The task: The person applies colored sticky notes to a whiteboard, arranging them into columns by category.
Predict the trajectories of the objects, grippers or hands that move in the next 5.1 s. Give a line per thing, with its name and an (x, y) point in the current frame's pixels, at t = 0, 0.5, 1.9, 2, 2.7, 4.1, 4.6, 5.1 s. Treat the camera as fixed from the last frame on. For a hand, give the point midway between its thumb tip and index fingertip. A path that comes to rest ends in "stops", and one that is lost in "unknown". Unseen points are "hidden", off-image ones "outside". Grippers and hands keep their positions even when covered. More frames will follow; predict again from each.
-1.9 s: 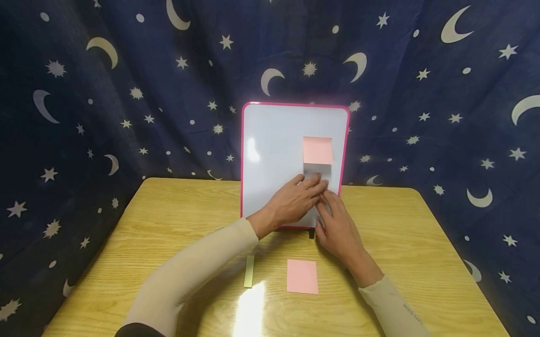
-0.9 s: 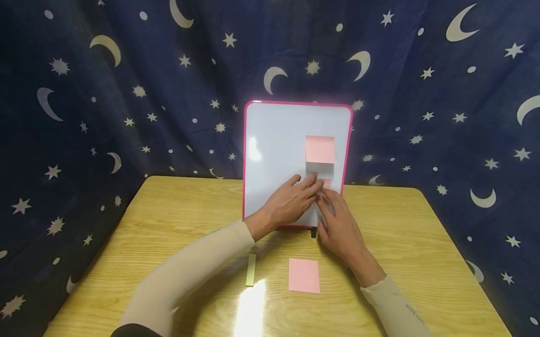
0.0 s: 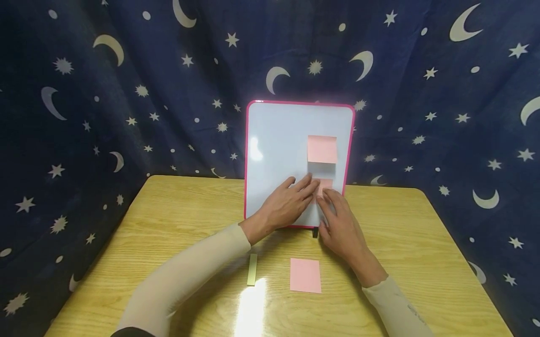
left hand: (313, 196) (311, 196) (304, 197) (303, 197) (302, 199) (279, 215) (272, 220) (265, 231)
right hand: (322, 209) (322, 210) (322, 209) (322, 209) (322, 210) (318, 211) (312, 215) (307, 222)

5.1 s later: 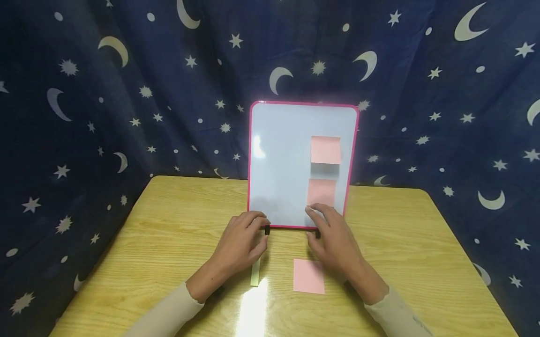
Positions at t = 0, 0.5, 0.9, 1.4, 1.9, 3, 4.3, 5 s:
left hand: (268, 232) (262, 244) (258, 254) (255, 265) (254, 271) stops
right hand: (310, 222) (305, 229) (299, 238) (288, 247) (279, 254) (259, 276) (257, 274) (259, 269)

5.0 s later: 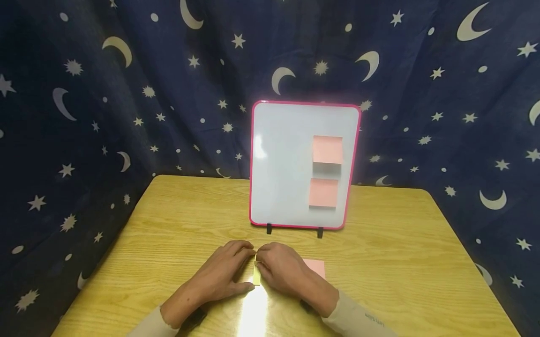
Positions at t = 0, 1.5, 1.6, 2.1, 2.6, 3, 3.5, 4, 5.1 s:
narrow yellow sticky note: (256, 271) (257, 262) (257, 262) (257, 261) (258, 259) (258, 257) (258, 255) (259, 254) (259, 236)
left hand: (256, 271) (255, 291) stops
right hand: (261, 268) (262, 264) (261, 264) (262, 265) (263, 261) (264, 257) (264, 254) (265, 252) (261, 237)

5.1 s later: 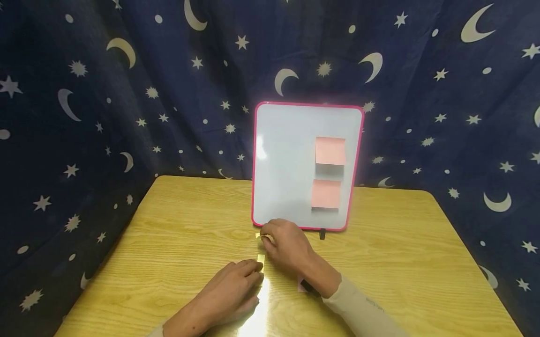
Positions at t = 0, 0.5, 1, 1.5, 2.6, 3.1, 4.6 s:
narrow yellow sticky note: (262, 237) (263, 218) (266, 202) (271, 190) (276, 170) (278, 158) (278, 144)
left hand: (259, 294) (259, 293) (260, 292) (259, 292) (249, 203) (253, 199) (254, 203)
right hand: (264, 239) (269, 222) (275, 206) (276, 193) (282, 171) (283, 159) (284, 145)

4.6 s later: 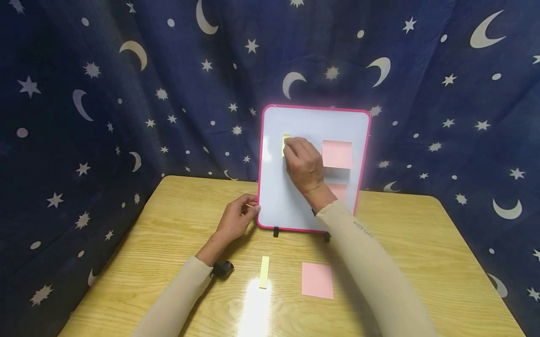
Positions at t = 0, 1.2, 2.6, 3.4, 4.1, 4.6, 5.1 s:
left hand: (260, 205) (260, 205) (259, 205) (254, 189) (269, 172) (278, 159) (286, 156)
right hand: (291, 147) (291, 148) (286, 155) (287, 158) stops

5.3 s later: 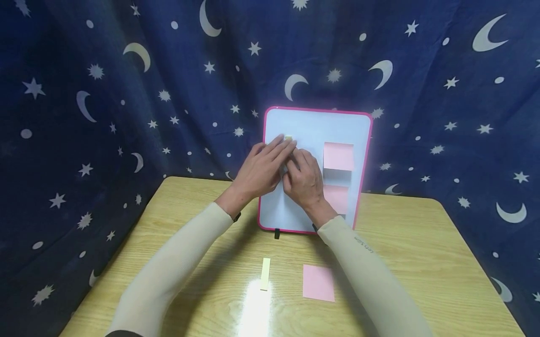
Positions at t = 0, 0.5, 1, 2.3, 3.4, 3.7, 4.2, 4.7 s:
left hand: (289, 156) (290, 156) (291, 155) (289, 154) (281, 162) (277, 168) (272, 182) (267, 201)
right hand: (288, 163) (287, 162) (287, 162) (288, 164) (289, 164) (290, 168) (288, 182) (283, 199)

